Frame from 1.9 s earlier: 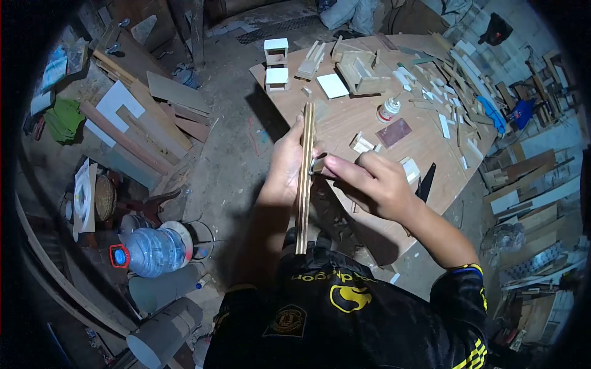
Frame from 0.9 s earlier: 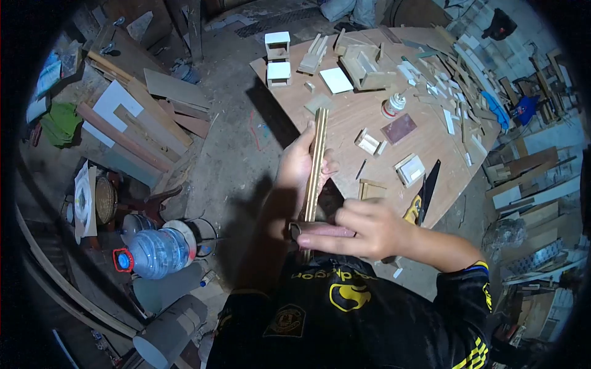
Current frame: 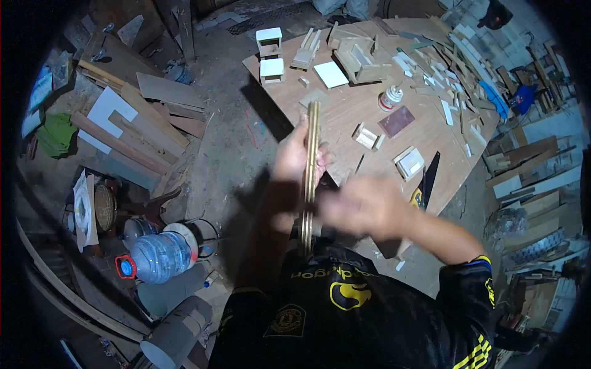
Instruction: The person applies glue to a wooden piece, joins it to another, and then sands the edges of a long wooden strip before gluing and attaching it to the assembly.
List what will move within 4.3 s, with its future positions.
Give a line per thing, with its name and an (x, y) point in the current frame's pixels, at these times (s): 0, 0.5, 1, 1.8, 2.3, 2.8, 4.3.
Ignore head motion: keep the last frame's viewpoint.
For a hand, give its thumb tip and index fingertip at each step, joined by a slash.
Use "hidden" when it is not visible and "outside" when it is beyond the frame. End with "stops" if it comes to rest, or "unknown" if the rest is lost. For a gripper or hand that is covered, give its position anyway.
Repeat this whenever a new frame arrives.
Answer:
long wooden strip: (309, 178) (308, 177) (311, 181) (334, 193) (327, 192) (308, 185) (255, 197)
sanding block: (331, 208) (327, 199) (323, 217) (360, 159) (353, 155) (328, 196) (320, 212)
left hand: (305, 117)/(318, 131) (303, 117)/(314, 134) (305, 124)/(314, 140) (325, 132)/(351, 143) (307, 132)/(334, 136) (289, 124)/(312, 134) (220, 150)/(247, 153)
right hand: (334, 224)/(312, 221) (335, 221)/(315, 219) (334, 217)/(317, 214) (361, 179)/(358, 146) (352, 175)/(356, 132) (332, 211)/(319, 213) (321, 235)/(320, 201)

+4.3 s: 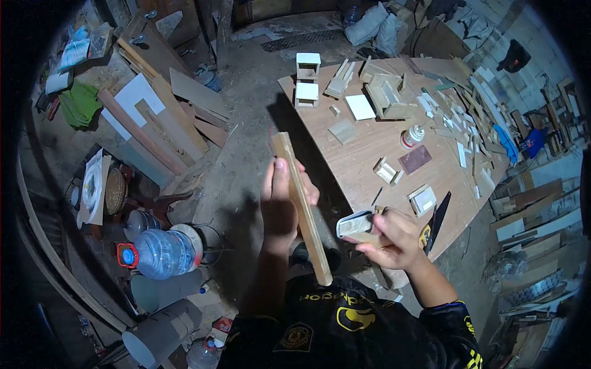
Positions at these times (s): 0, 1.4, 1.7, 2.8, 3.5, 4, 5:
long wooden strip: (303, 208) (331, 221) (346, 229) (366, 227) (382, 254) (366, 215) (359, 237)
sanding block: (362, 229) (363, 210) (374, 216) (396, 227) (409, 193) (393, 212) (435, 163)
left hand: (278, 159)/(300, 167) (296, 173)/(314, 171) (345, 203)/(326, 196) (388, 214)/(371, 221) (383, 208)/(386, 213) (387, 201)/(395, 214) (353, 210)/(332, 193)
right hand: (356, 250)/(367, 218) (355, 225)/(373, 181) (363, 230)/(392, 183) (387, 241)/(418, 198) (402, 213)/(435, 164) (377, 230)/(418, 195) (413, 183)/(458, 128)

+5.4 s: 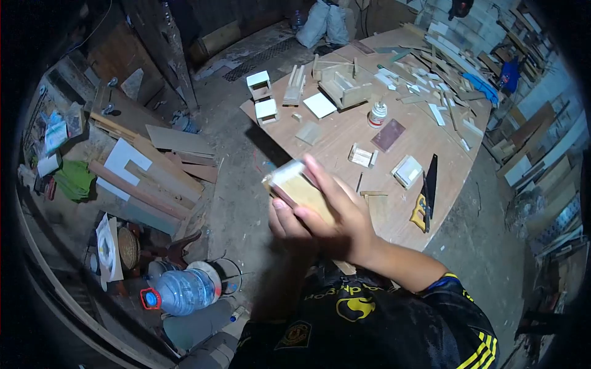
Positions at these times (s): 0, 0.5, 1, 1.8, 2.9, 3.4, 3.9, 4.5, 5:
long wooden strip: (309, 227) (281, 211) (289, 215) (259, 197) (248, 196) (253, 195) (244, 196) (226, 206) (234, 215)
sanding block: (301, 193) (316, 219) (337, 124) (288, 204) (316, 195) (292, 208) (290, 211) (272, 209) (294, 218)
left hand: (307, 189)/(297, 203) (283, 203)/(255, 202) (243, 195)/(265, 190) (264, 183)/(227, 188) (196, 187)/(220, 174) (203, 177)/(228, 164) (200, 177)/(226, 164) (180, 209)/(215, 185) (189, 221)/(220, 194)
right hand: (303, 210)/(308, 156) (315, 231)/(321, 185) (328, 137)/(351, 76) (293, 222)/(292, 173) (312, 215)/(320, 164) (299, 224)/(281, 198) (287, 225)/(284, 183) (268, 228)/(276, 182) (287, 225)/(293, 193)

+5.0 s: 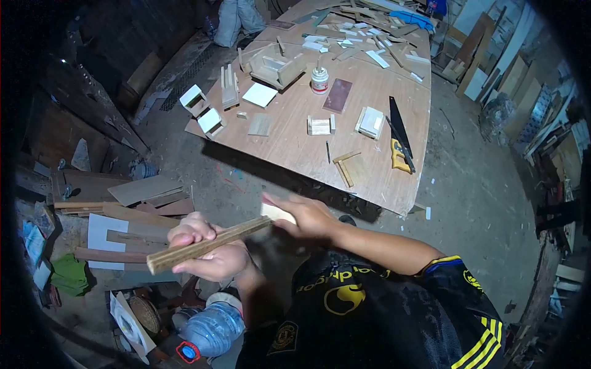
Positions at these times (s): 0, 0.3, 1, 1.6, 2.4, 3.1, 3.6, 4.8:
long wooden strip: (214, 243) (236, 226) (300, 204) (360, 176) (350, 178) (367, 177) stops
sanding block: (278, 215) (277, 205) (383, 197) (396, 190) stops
left hand: (174, 270)/(190, 227) (203, 246)/(227, 206) (279, 175)/(287, 174) (344, 151)/(350, 154) (299, 231)/(295, 227) (363, 178)/(361, 182) (367, 175)/(364, 177) (363, 174)/(358, 171)
right hand: (274, 226)/(265, 191) (277, 219)/(272, 178) (386, 200)/(389, 180) (369, 202)/(361, 200) (362, 196)/(355, 184) (384, 193)/(384, 184) (382, 200)/(380, 189) (373, 195)/(373, 185)

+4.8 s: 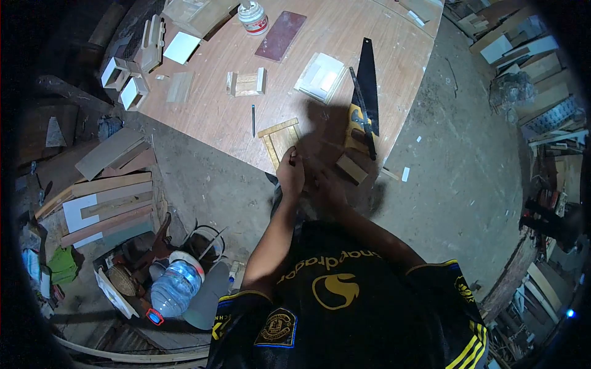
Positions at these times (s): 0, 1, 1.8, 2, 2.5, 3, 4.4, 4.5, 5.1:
left hand: (297, 155)/(293, 148) (298, 154)/(294, 147) (296, 155)/(292, 149) (292, 173)/(290, 168) (288, 194)/(290, 193) (300, 175)/(298, 166) stops

